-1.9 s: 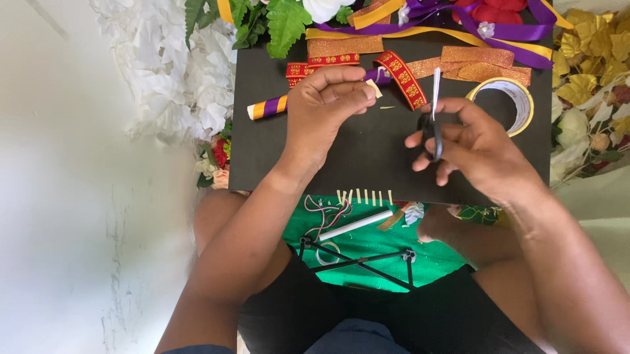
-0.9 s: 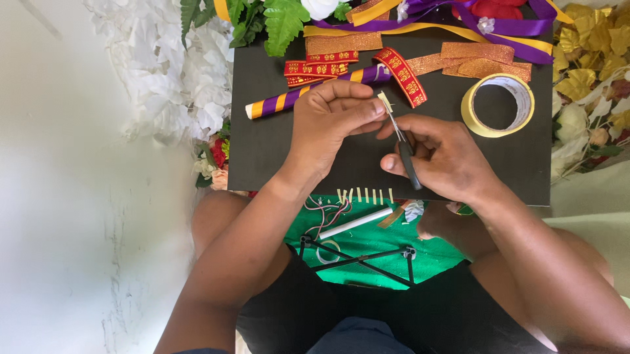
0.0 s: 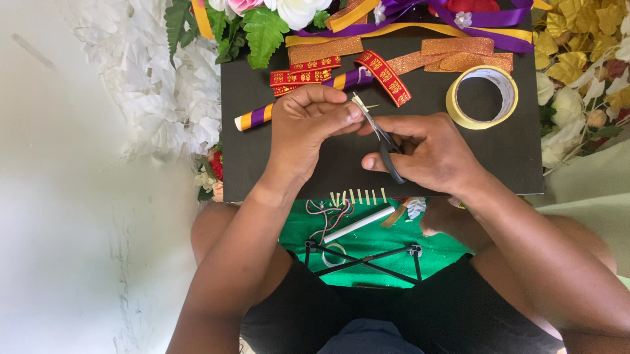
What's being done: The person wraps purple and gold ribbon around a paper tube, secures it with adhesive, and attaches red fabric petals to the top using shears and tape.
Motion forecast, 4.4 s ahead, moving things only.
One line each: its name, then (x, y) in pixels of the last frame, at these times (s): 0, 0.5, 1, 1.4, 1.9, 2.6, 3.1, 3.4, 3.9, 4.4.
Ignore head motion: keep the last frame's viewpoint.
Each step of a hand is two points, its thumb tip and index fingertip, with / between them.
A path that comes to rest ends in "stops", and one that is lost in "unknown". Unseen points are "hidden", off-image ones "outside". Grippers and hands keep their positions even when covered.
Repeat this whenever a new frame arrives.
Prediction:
black-handled scissors: (382, 140) (383, 139) (392, 151) (393, 165) (408, 148) (402, 138) stops
small piece of double-sided tape: (357, 103) (356, 104) (353, 79) (370, 97) (350, 75) (368, 93) (358, 95) (356, 96) (357, 96) hidden
thin strip of tape: hidden hidden (365, 122) (362, 138) (361, 107) (378, 123) (393, 199) stops
left hand: (358, 111)/(347, 99) (357, 113)/(346, 100) (347, 112)/(336, 55) (364, 134)/(361, 60) (355, 105)/(338, 44) (372, 124)/(356, 59) (358, 100)/(353, 71) (356, 101)/(353, 75) (352, 96)/(353, 88) (327, 174)/(328, 178)
right hand: (365, 161)/(361, 131) (367, 159)/(364, 130) (374, 180)/(370, 147) (376, 191)/(367, 163) (408, 175)/(430, 150) (386, 130)/(383, 124) (395, 189)/(397, 201) (391, 191)/(397, 175) (427, 149)/(412, 135) (422, 159)/(409, 143)

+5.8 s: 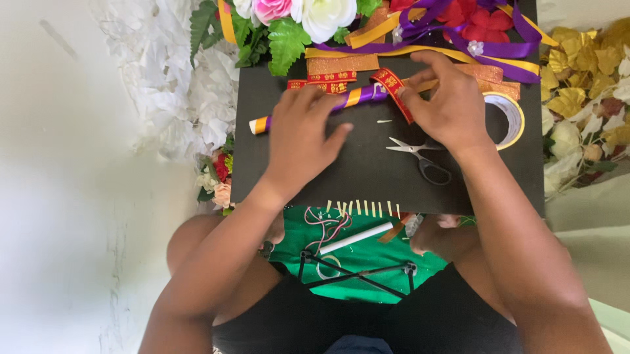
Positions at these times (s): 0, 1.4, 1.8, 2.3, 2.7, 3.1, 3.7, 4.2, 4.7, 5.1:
purple and gold striped tube: (320, 108) (323, 105) (322, 104) (326, 106) (328, 105) (328, 102) (324, 96) stops
red ribbon strip with gold print: (396, 91) (433, 69) stops
left hand: (348, 127)/(341, 101) (366, 107)/(369, 92) (363, 111)/(370, 90) (363, 108)/(376, 86) (366, 107)/(384, 93) (372, 104)/(389, 101) (374, 99)/(389, 95) (374, 95)/(390, 91) (374, 95)/(392, 93) (371, 99)/(394, 97)
right hand: (404, 90)/(414, 59) (403, 104)/(396, 83) (397, 89)/(392, 75) (399, 83)/(394, 68) (400, 85)/(397, 65) (408, 92)/(404, 58) (413, 90)/(401, 83) (401, 87)/(394, 87) (402, 91)/(396, 88) (405, 83)/(397, 87)

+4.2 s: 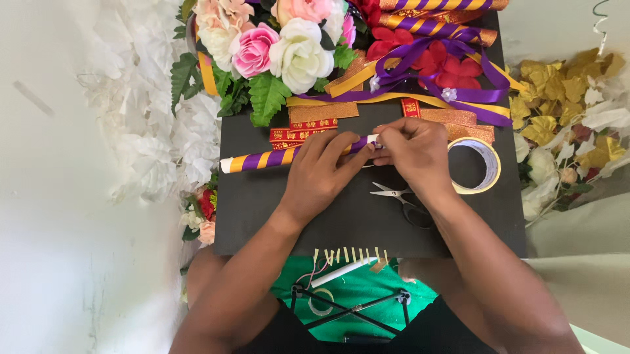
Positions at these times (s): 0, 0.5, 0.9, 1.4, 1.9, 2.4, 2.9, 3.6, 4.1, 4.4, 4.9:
purple and gold striped tube: (303, 154) (303, 153) (306, 153) (307, 154) (315, 157) (308, 174) (285, 168) (316, 166) (324, 171) stops
red ribbon strip with gold print: (411, 109) (411, 109) (411, 109) (411, 109) (411, 109) (411, 109) (411, 109) (403, 102) (381, 134) (372, 129) (366, 126)
left hand: (356, 148)/(371, 145) (355, 149)/(372, 148) (352, 152)/(375, 151) (353, 152)/(374, 152) (362, 159)/(375, 149) (366, 163)/(353, 154) (310, 131)/(295, 138) (340, 127)/(338, 118) (354, 129)/(353, 116) (344, 129)/(350, 120) (348, 122)/(352, 117)
right hand: (382, 135)/(375, 135) (382, 140)/(377, 135) (385, 133)/(378, 135) (386, 134)/(377, 135) (391, 130)/(381, 131) (376, 136)/(369, 121) (498, 125)/(481, 115) (406, 101)/(409, 99) (384, 128)/(382, 120) (373, 126)/(375, 117) (370, 126)/(371, 115)

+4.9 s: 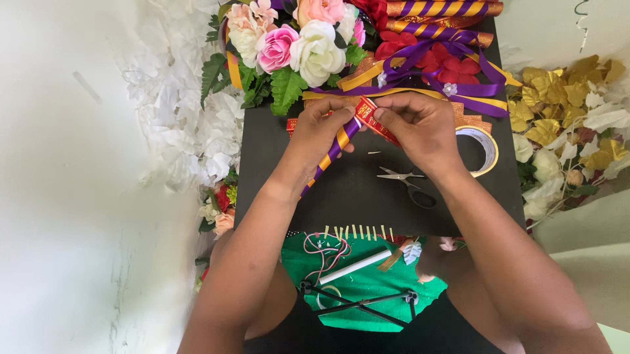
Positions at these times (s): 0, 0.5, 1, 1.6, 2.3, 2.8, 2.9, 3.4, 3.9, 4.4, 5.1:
purple and gold striped tube: (333, 150) (334, 151) (335, 153) (336, 171) (340, 181) (343, 185) (343, 187) (343, 185) (343, 179) (344, 165) (342, 180)
red ribbon strip with gold print: (372, 117) (373, 114) (372, 115) (366, 138) (369, 155) (377, 163) (378, 168) (380, 168) (381, 157) (384, 146) (382, 171)
left hand: (355, 107)/(359, 105) (358, 104)/(359, 98) (367, 129)/(361, 104) (363, 138)/(363, 124) (373, 157)/(374, 153) (374, 170)/(378, 165) (375, 174)/(380, 166) (378, 171)/(370, 154) (373, 161)/(372, 151) (372, 169)/(374, 142) (360, 175)/(385, 170)
right hand: (375, 111)/(375, 101) (376, 106)/(375, 99) (382, 118)/(385, 96) (390, 138)/(392, 125) (387, 138)/(388, 137) (382, 157)/(386, 134) (382, 152)/(395, 120) (385, 152)/(375, 159) (373, 180)/(379, 145) (378, 166)/(383, 137) (373, 196)/(374, 163)

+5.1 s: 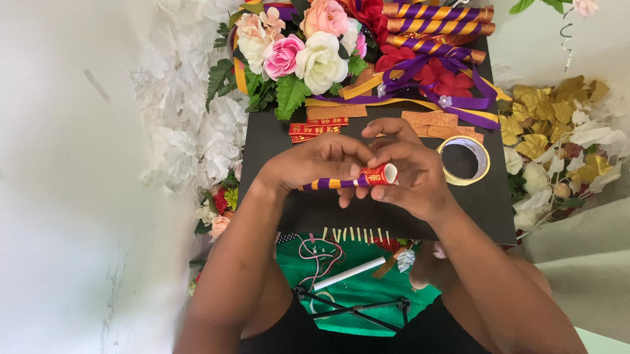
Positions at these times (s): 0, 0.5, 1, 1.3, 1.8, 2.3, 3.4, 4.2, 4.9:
purple and gold striped tube: (343, 181) (339, 183) (339, 178) (341, 174) (338, 165) (320, 149) (333, 161) (328, 165) (329, 167)
red ribbon strip with gold print: (380, 175) (382, 175) (381, 165) (381, 162) (371, 147) (345, 121) (373, 133) (379, 134) (381, 134)
thin strip of tape: (380, 235) (380, 235) (380, 235) (380, 235) (380, 235) (380, 235) (394, 151) (376, 145) hidden
left hand: (360, 176)/(383, 173) (363, 175)/(384, 176) (364, 156)/(380, 166) (371, 152)/(382, 163) (360, 146)/(362, 154) (337, 124)/(338, 128) (366, 139)/(369, 124) (372, 138)/(376, 122) (370, 138)/(373, 129)
right hand: (372, 197)/(373, 165) (374, 195)/(372, 174) (373, 184)/(368, 158) (373, 184)/(367, 159) (375, 163)/(395, 111) (385, 250)/(389, 240) (396, 160)/(398, 156) (381, 154)/(407, 119) (377, 147)/(394, 123)

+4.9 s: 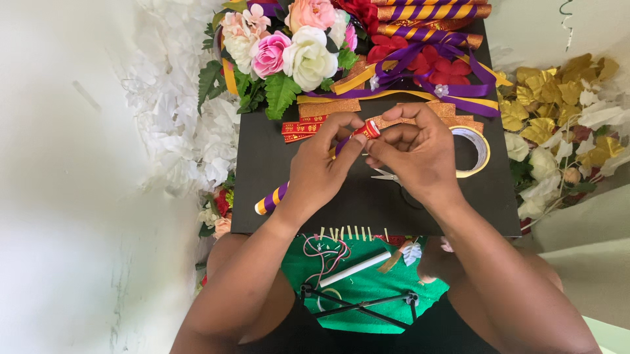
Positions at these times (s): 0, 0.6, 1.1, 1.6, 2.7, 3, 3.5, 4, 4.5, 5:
purple and gold striped tube: (318, 167) (330, 165) (331, 172) (329, 177) (328, 161) (297, 126) (309, 129) (320, 153) stops
red ribbon strip with gold print: (369, 130) (365, 129) (361, 136) (363, 138) (405, 106) (372, 127) (259, 190) (253, 170) (258, 167) hidden
left hand: (358, 135)/(361, 125) (352, 134)/(349, 119) (356, 131)/(357, 122) (359, 135)/(357, 127) (301, 173)/(331, 115) (333, 138)/(328, 105) (313, 141)/(317, 119) (323, 154)/(317, 155) (325, 159)/(330, 148) (276, 126)/(290, 128)
right hand: (368, 144)/(384, 117) (362, 143)/(379, 111) (364, 147)/(370, 129) (364, 147)/(367, 136) (415, 108)/(405, 111) (385, 118)/(368, 131) (450, 106)/(435, 98) (473, 108)/(460, 101) (478, 116)/(466, 110) (468, 119)/(460, 124)

